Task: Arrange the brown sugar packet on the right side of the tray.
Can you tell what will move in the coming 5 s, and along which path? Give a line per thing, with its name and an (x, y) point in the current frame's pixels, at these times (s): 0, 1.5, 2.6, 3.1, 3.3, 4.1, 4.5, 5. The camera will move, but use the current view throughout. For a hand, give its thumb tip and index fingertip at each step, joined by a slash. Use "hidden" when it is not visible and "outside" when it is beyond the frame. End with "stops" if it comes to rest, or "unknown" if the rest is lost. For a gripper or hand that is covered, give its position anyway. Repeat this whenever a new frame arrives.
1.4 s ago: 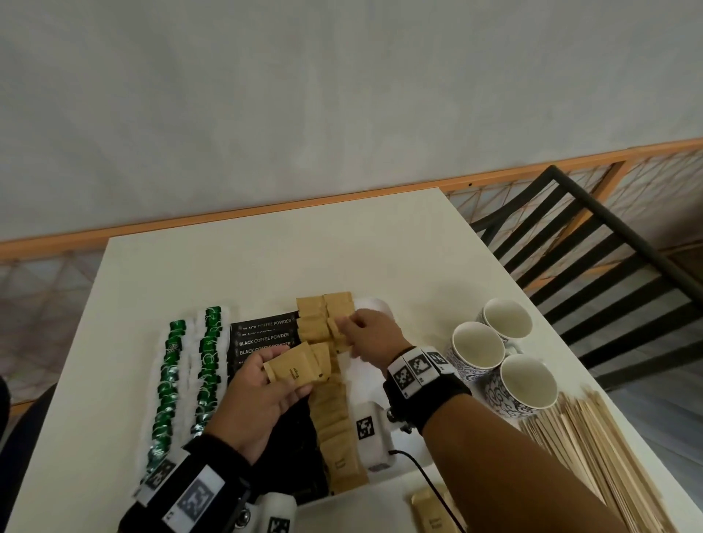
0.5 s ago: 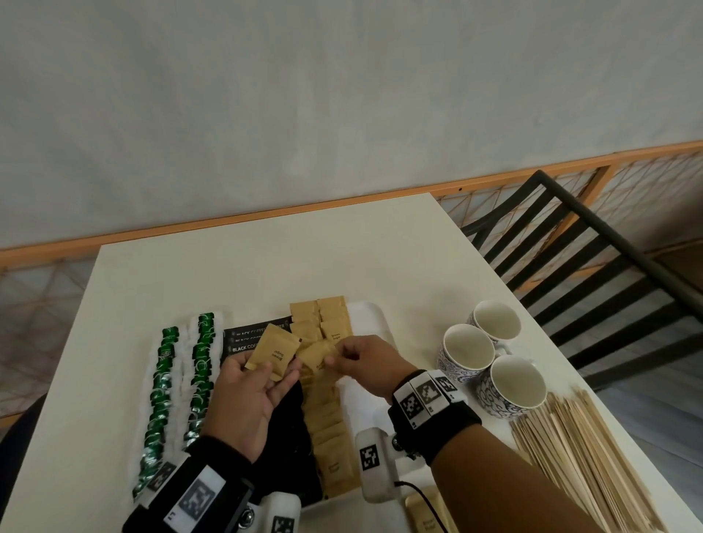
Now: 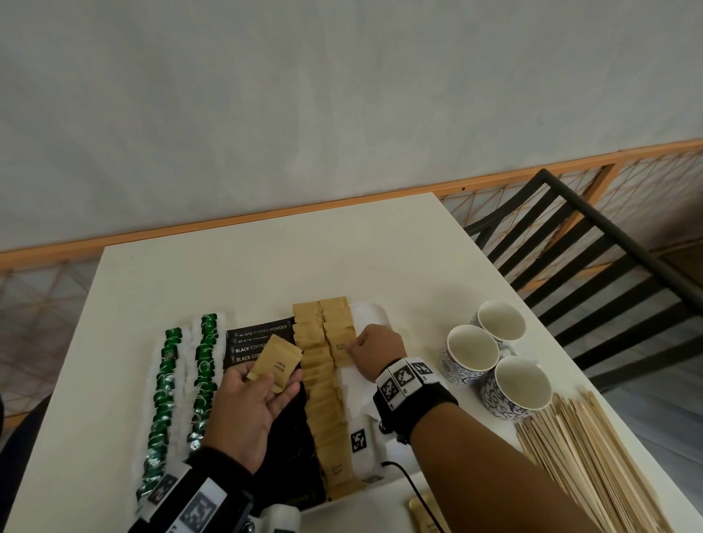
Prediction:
brown sugar packet: (276, 362) (347, 363) (373, 394) (373, 394) (373, 394) hidden hidden hidden
brown sugar packet: hidden hidden (402, 509) (357, 367) (352, 362) (352, 370) stops
left hand: (270, 371)/(270, 355) (292, 385)/(296, 373) (399, 530)/(390, 527) (344, 457)/(342, 463) (332, 462)/(330, 468) (316, 468)/(318, 469) (320, 505)/(318, 525) (322, 529)/outside
right hand: (350, 339)/(359, 351) (354, 350)/(364, 345) (418, 532)/(411, 496) (364, 379)/(369, 358) (355, 379)/(373, 352) (359, 382)/(370, 350) (477, 495)/(473, 467) outside/(504, 490)

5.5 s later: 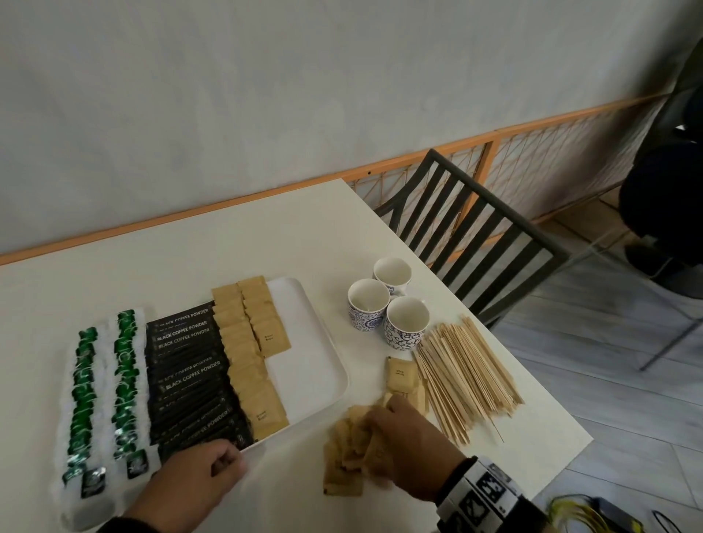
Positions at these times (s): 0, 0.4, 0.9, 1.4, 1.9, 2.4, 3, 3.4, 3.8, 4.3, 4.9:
brown sugar packet: (401, 375) (394, 371) (372, 370) (264, 384) (259, 359) (275, 344) stops
brown sugar packet: hidden hidden hidden hidden hidden hidden hidden (385, 424) (365, 426) (356, 421) (334, 388)
brown sugar packet: hidden hidden hidden hidden hidden hidden hidden hidden (350, 424) (343, 424) (314, 405)
left hand: (248, 464)/(241, 477) (248, 459)/(244, 470) (250, 455)/(247, 465) (261, 372)/(261, 384) (241, 376)/(248, 382) (227, 388)/(235, 390) (253, 411)/(257, 416) (336, 466)/(352, 413) (342, 480)/(359, 450) (339, 421)/(337, 411) (314, 402)/(311, 406)
right hand: (367, 460)/(362, 417) (389, 380)/(391, 369) (378, 369)/(370, 366) (271, 362)/(272, 392) (260, 364)/(269, 372) (280, 340)/(298, 344) (301, 367)/(310, 362) (380, 438)/(374, 391) (367, 443)/(368, 412) (349, 434)/(347, 400) (324, 414)/(331, 381)

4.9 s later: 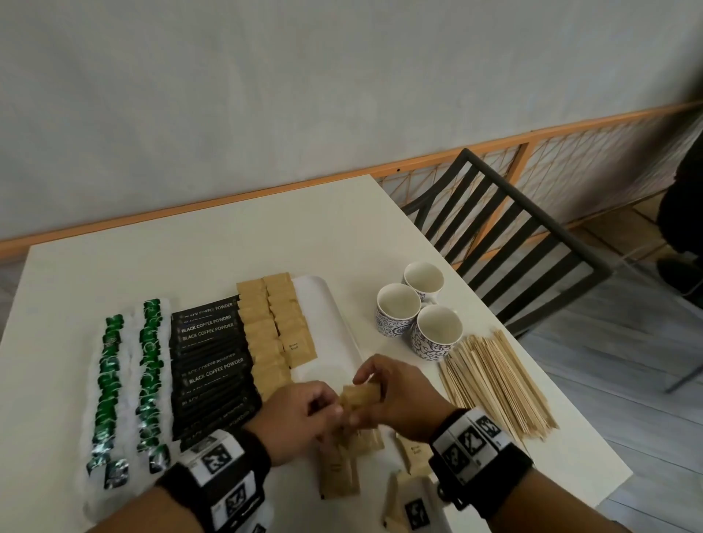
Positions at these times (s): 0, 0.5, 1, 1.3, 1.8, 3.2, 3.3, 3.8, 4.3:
brown sugar packet: (361, 398) (319, 353) (304, 351) (303, 357) (298, 345) hidden hidden hidden hidden
brown sugar packet: (345, 418) (259, 390) (249, 392) (249, 383) (308, 367) (304, 369) (304, 369) (304, 369) hidden
brown sugar packet: (338, 475) (338, 475) (338, 475) (338, 475) (338, 475) (332, 468) (326, 455) (318, 379) (308, 376)
left hand: (339, 410)/(337, 414) (248, 388)/(252, 396) (241, 400)/(245, 396) (243, 399)/(247, 391) (258, 403)/(259, 401) (353, 487)/(343, 449) (335, 467)/(321, 468) (294, 429)/(296, 410) (296, 433)/(304, 402)
right hand: (351, 424)/(359, 390) (321, 354)/(318, 334) (307, 353)/(309, 330) (299, 346)/(309, 320) (310, 368)/(332, 368) (321, 482)/(321, 462) (320, 481)/(329, 458) (324, 389)/(332, 370) (311, 377)/(319, 348)

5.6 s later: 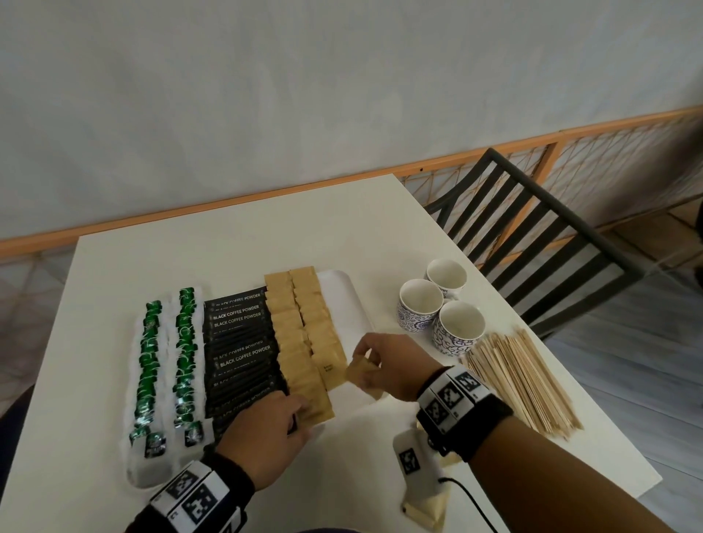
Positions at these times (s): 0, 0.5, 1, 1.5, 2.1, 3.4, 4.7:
brown sugar packet: (364, 376) (344, 371) (345, 377) (336, 375) (338, 376) (338, 376) hidden
brown sugar packet: (426, 507) (426, 507) (426, 507) (426, 507) (435, 505) (337, 421) (342, 391)
left hand: (319, 418)/(318, 396) (308, 416)/(312, 395) (309, 418)/(314, 402) (313, 422)/(316, 407) (325, 429)/(327, 421) (324, 414)/(323, 410) (319, 423)/(319, 400)
right hand: (362, 379)/(356, 359) (354, 368)/(349, 358) (346, 373)/(351, 364) (341, 372)/(339, 347) (428, 506)/(417, 458) (343, 416)/(346, 413) (363, 388)/(370, 367)

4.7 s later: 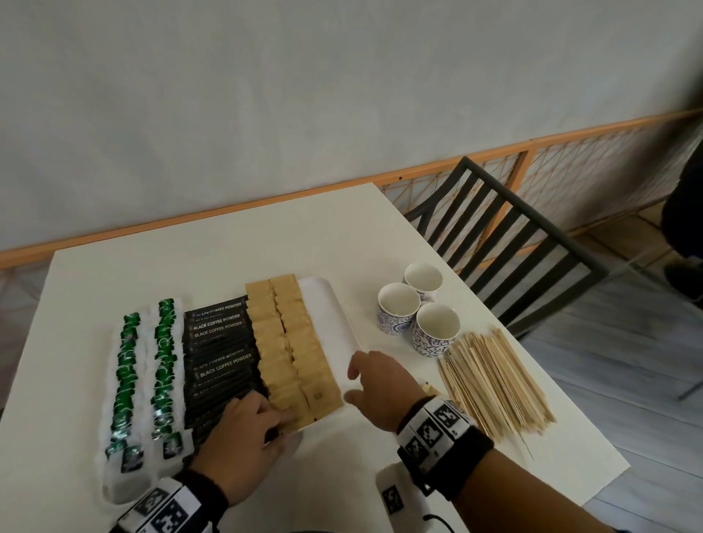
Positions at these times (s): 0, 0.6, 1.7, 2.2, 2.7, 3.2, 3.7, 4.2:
brown sugar packet: (429, 390) (412, 421) (306, 387) (312, 381) (325, 384) (314, 397) (314, 394) hidden
brown sugar packet: hidden (406, 434) (307, 431) (300, 426) (282, 428) (278, 431) (278, 427) (288, 400)
brown sugar packet: hidden (409, 455) (358, 461) stops
left hand: (300, 428)/(301, 405) (298, 432)/(305, 417) (302, 401)/(303, 395) (294, 414)/(291, 396) (273, 421)/(277, 403) (269, 424)/(274, 407) (269, 418)/(274, 404) (274, 408)/(276, 381)
right hand: (344, 392)/(350, 371) (416, 448)/(403, 392) (307, 394)/(308, 391) (317, 379)/(327, 374) (336, 376)/(336, 371) (322, 392)/(326, 384) (326, 391)/(325, 376) (292, 415)/(303, 412)

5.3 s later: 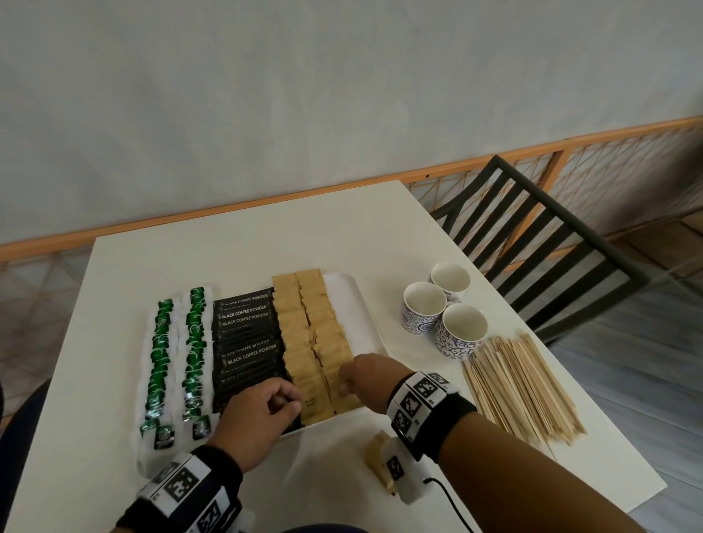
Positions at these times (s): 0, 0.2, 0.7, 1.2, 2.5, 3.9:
brown sugar packet: (380, 459) (380, 459) (381, 459) (363, 397) (347, 386) (340, 388)
left hand: (298, 406)/(303, 405) (296, 406)/(303, 405) (303, 410)/(308, 410) (310, 420)/(315, 418) (309, 405)/(329, 379) unknown
right hand: (347, 387)/(345, 382) (341, 392)/(344, 361) (370, 479)/(385, 425) (357, 401)/(369, 407) (355, 385)/(365, 381) unknown

